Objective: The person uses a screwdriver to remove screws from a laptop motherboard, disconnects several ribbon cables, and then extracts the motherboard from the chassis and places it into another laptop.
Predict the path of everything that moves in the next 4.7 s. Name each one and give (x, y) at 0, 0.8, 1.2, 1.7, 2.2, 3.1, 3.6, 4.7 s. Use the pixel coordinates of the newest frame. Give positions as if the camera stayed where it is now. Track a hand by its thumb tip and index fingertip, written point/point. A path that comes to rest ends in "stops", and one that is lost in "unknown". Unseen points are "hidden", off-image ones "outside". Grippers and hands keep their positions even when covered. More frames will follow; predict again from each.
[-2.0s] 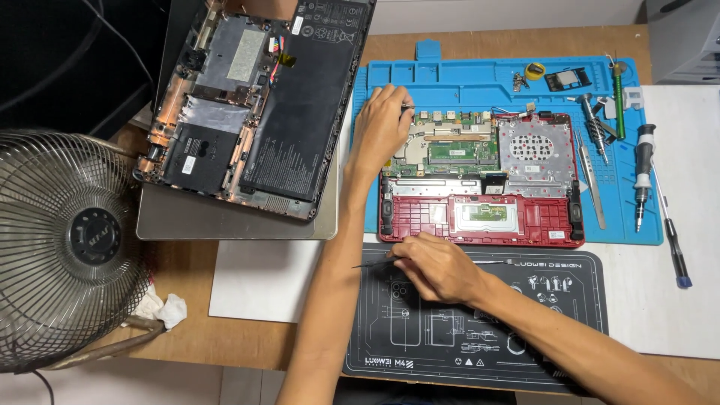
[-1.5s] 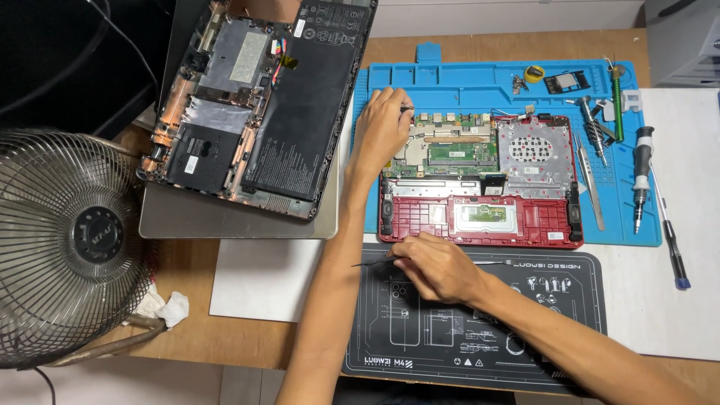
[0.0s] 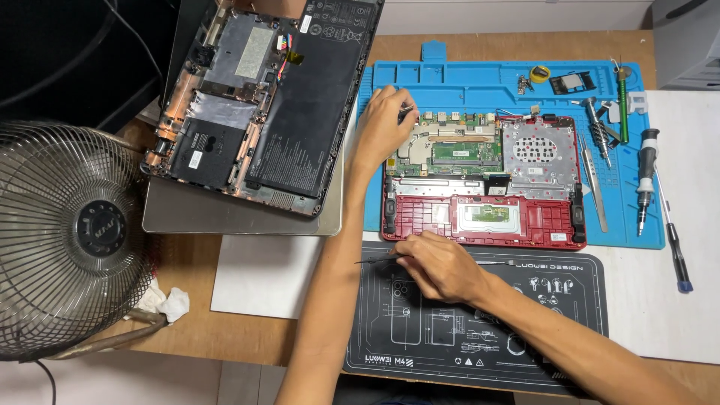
black plastic spudger: (397, 260) (398, 260) (397, 255) (397, 256) (397, 255) (398, 255) (388, 259) (414, 288)
left hand: (414, 114)/(411, 115) (411, 110)/(410, 116) (414, 111)/(412, 115) (416, 112)/(412, 116) (416, 112)/(412, 114) (415, 111)/(413, 116) (415, 111)/(411, 117) (415, 91)/(404, 111)
right hand: (401, 259)/(391, 252) (402, 257)/(391, 250) (403, 256)/(394, 249) (402, 257)/(393, 250) (402, 256)/(393, 249) (403, 257)/(392, 248) (398, 260)/(388, 254) (411, 276)/(416, 277)

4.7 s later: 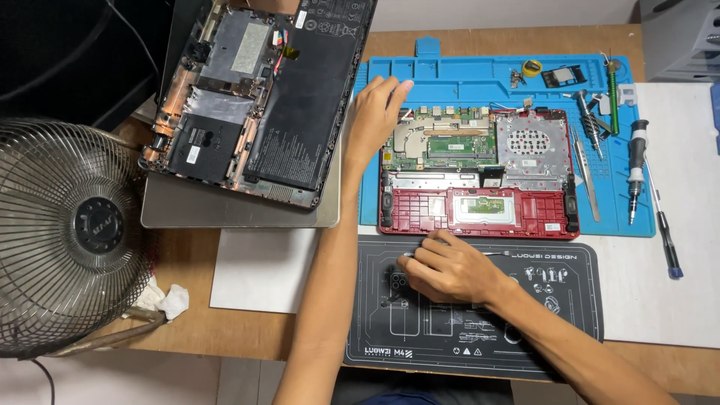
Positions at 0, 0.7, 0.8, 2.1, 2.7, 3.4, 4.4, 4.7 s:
green laptop motherboard: (441, 138) (441, 138) (441, 138) (441, 136) (442, 129) (459, 148) (493, 116) (501, 113)
left hand: (410, 85)/(400, 105) (384, 92)/(379, 117) (390, 97)/(385, 126) (397, 96)/(384, 102) (415, 80)/(409, 86) (421, 97)/(430, 92) (457, 84)/(463, 81) (471, 127)/(454, 86)
right hand: (409, 267)/(413, 268) (491, 164)/(504, 151) (490, 160)/(506, 149) (480, 171)/(496, 147) (482, 172)/(491, 148) (543, 150)/(522, 149) (536, 147)/(541, 153) (542, 146)/(548, 154)

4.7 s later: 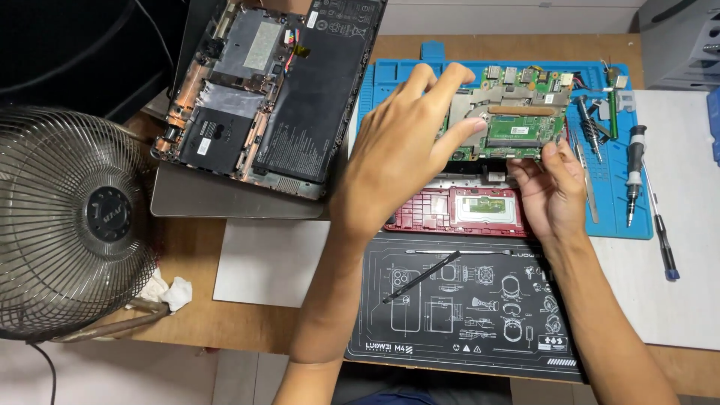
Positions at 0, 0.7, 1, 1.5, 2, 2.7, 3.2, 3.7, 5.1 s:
green laptop motherboard: (506, 115) (498, 115) (497, 115) (496, 118) (493, 119) (486, 82) (227, 68) (222, 70) (221, 83)
black laptop bottom case with battery: (271, 88) (273, 87) (274, 89) (276, 107) (274, 110) (278, 126) stops
left hand: (480, 123)/(465, 84) (247, 159)/(245, 152) (284, 204)/(249, 169) (305, 213)/(266, 191) (304, 222)/(275, 206) (299, 230)/(265, 213) (289, 228)/(261, 207) (287, 227)/(260, 206) (281, 230)/(257, 206)
right hand: (546, 147)/(551, 155) (544, 146)/(549, 158) (542, 148)/(546, 157) (542, 148)/(546, 156) (539, 149)/(544, 159) (543, 124)/(552, 128) (293, 99)/(244, 87) (290, 105)/(234, 92) (271, 156)/(239, 104)

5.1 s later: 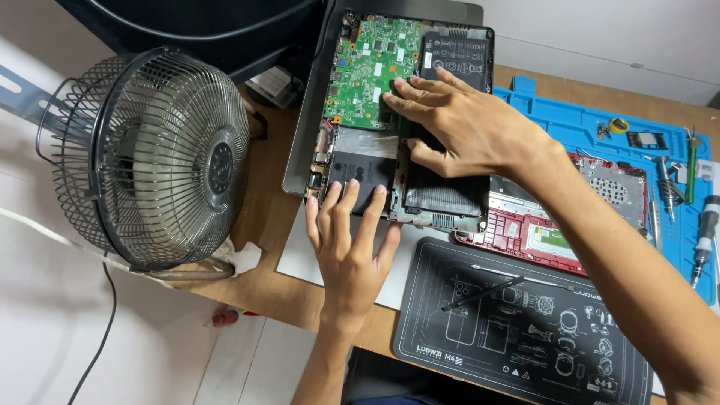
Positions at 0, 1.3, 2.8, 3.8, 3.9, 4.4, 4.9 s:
black laptop bottom case with battery: (401, 124) (403, 123) (401, 125) (393, 117) (391, 117) (386, 114) (383, 108)
left hand: (391, 219)/(383, 192) (387, 217)/(384, 191) (386, 217)/(380, 199) (363, 206)/(367, 178) (372, 217)/(337, 168) (349, 198)/(284, 142) (340, 192)/(281, 148)
right hand: (407, 149)/(384, 95) (331, 149)/(332, 142) (360, 165)/(327, 166) (493, 141)/(503, 94) (488, 140)/(489, 104) (473, 144)/(484, 106) (462, 142)/(483, 102)

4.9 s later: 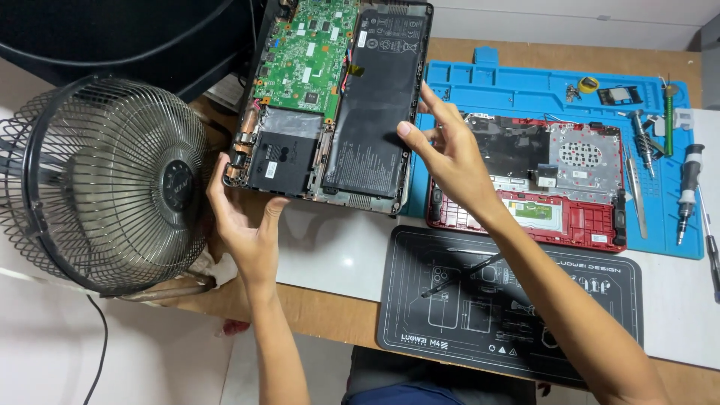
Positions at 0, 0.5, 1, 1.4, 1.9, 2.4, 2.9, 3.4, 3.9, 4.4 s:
left hand: (288, 194)/(222, 158) (355, 238)/(361, 235) (469, 193)/(469, 189) (487, 117)/(478, 106) (490, 114)/(477, 101) (478, 120)/(472, 106) (441, 128)/(468, 108) (439, 129)/(465, 112) (443, 127)/(464, 114) (448, 120)/(465, 107)
right hand: (405, 127)/(424, 82) (447, 203)/(445, 192) (459, 249)/(461, 245) (456, 251)/(462, 249) (452, 253)/(456, 248) (466, 239)/(465, 239) (480, 228)/(479, 231) (468, 242)/(471, 237) (449, 260)/(450, 253) (647, 134)/(649, 122)

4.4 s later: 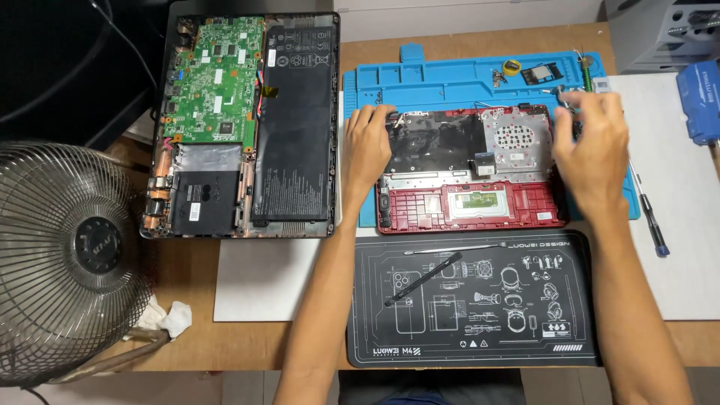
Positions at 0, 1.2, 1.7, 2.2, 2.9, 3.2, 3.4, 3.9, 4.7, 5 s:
silver precision screwdriver: (566, 108) (463, 62) (403, 88) (401, 93) (393, 94) stops
left hand: (378, 125)/(392, 110) (376, 111)/(387, 104) (370, 107)/(383, 101) (376, 108)/(389, 105) (379, 115)/(390, 113) (382, 118)/(389, 115) (381, 119)/(390, 112) (378, 114)/(387, 109) stops
right hand: (564, 111)/(564, 99) (446, 79)/(465, 63) (396, 88)/(398, 79) (397, 91)/(399, 81) (391, 96)/(397, 59) (383, 100)/(391, 74) (388, 95)/(386, 69) (380, 98)/(391, 66) (387, 100)/(383, 66) (391, 97)/(390, 62)

